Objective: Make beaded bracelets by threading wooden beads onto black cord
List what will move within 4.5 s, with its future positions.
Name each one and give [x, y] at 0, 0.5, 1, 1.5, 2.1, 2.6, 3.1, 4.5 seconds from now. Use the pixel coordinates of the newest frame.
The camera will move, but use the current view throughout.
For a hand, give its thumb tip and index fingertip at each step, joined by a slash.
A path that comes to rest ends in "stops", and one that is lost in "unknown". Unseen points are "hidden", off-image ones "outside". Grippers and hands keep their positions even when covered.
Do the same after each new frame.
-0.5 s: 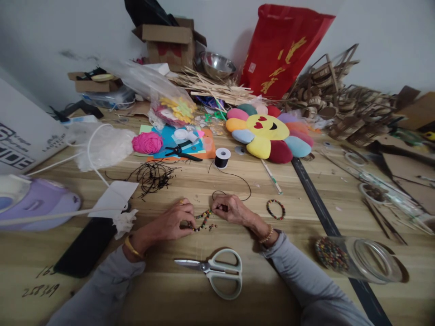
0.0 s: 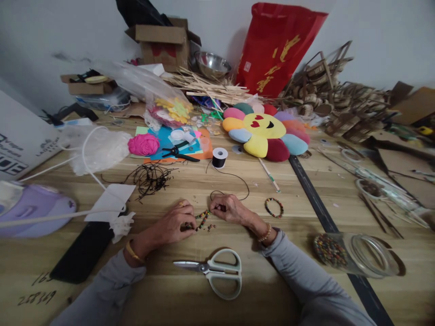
wooden bead bracelet strand on black cord: [203, 221] [203, 219] [204, 217] [205, 215] [207, 215] stops
left hand: [195, 229]/[194, 232] [197, 229]/[195, 229] [200, 229]/[197, 231] [204, 225]/[199, 228] [204, 224]/[201, 225] [205, 221]/[203, 224] [205, 220]/[204, 223] [206, 220]/[209, 220]

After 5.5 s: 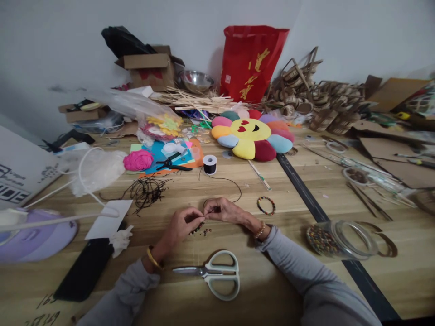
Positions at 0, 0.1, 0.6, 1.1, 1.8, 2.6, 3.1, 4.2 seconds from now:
right hand: [205, 217]/[206, 219] [205, 218]/[205, 220] [210, 216]/[210, 219] [208, 217]/[205, 214] [211, 212]/[212, 217] [204, 213]/[205, 214] [207, 207]/[203, 204] [208, 211]/[210, 217]

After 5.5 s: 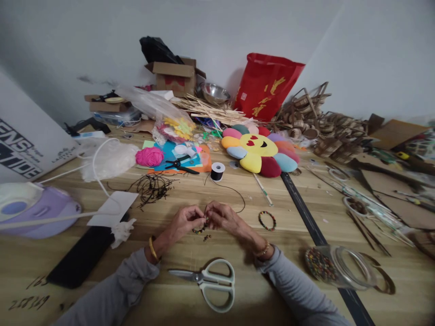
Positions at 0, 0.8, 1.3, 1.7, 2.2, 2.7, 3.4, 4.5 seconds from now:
wooden bead bracelet strand on black cord: [200, 227] [208, 224] [205, 221] [206, 222] [205, 224] [202, 222] [204, 221] [203, 230]
left hand: [206, 222]/[202, 222] [205, 219]/[207, 223] [203, 214]/[201, 216] [206, 217]/[203, 220] [206, 220]/[204, 224] [204, 215]/[201, 219] stops

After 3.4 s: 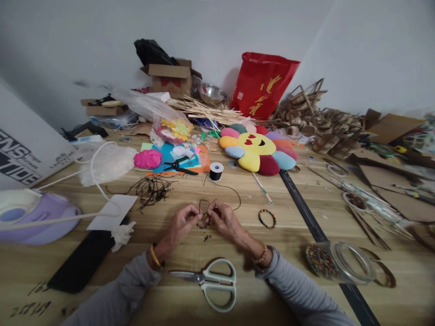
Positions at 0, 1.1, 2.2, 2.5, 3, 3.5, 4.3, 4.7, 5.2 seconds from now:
wooden bead bracelet strand on black cord: [203, 222] [203, 231] [206, 233] [205, 233] [204, 233] [203, 231] [200, 233] stops
left hand: [203, 215]/[199, 219] [203, 218]/[204, 223] [204, 227]/[211, 229] [205, 224]/[209, 226] [204, 219]/[206, 223] [205, 219]/[204, 222] [206, 222]/[205, 224] [204, 218]/[201, 221] [204, 219]/[200, 221]

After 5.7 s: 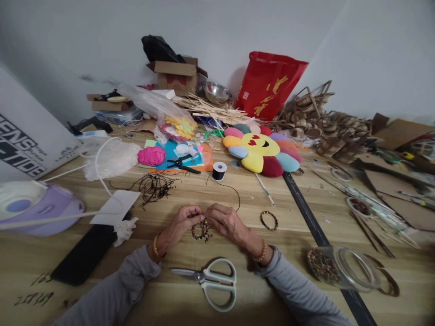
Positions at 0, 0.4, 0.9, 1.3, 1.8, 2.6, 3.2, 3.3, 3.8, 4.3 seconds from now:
left hand: [206, 218]/[203, 220] [208, 219]/[202, 219] [207, 219]/[203, 220] [206, 220]/[208, 224] [207, 225]/[214, 225] [207, 223]/[210, 225] [204, 218]/[204, 220] [204, 218]/[203, 220] [206, 219]/[205, 222] [207, 222]/[207, 222]
right hand: [209, 218]/[205, 220] [208, 218]/[204, 220] [208, 217]/[207, 218] [210, 220]/[212, 223] [209, 226]/[211, 227] [212, 224]/[212, 226] [210, 217]/[208, 213] [209, 218]/[206, 218] [209, 218]/[207, 221] [210, 222]/[212, 225]

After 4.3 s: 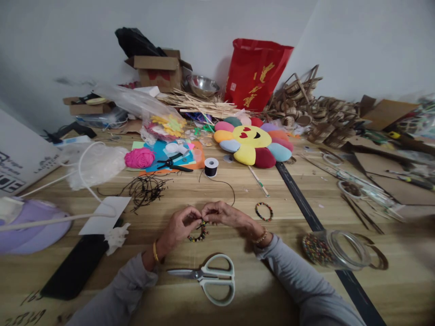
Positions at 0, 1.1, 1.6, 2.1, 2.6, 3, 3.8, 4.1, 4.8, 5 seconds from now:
wooden bead bracelet strand on black cord: [197, 232] [198, 232] [200, 227] [200, 223] [199, 222] [201, 224] [201, 224] [202, 228] stops
left hand: [201, 220]/[201, 220] [200, 219]/[201, 224] [198, 218]/[199, 223] [197, 215]/[196, 218] [196, 213]/[196, 216] [199, 218]/[197, 220] [200, 218]/[197, 226] [201, 224]/[200, 231] stops
right hand: [203, 220]/[205, 223] [204, 225]/[204, 222] [207, 218]/[209, 218] [204, 216]/[204, 215] [205, 207]/[207, 212] [202, 205]/[208, 213] [201, 207]/[207, 215] [202, 206]/[209, 217] stops

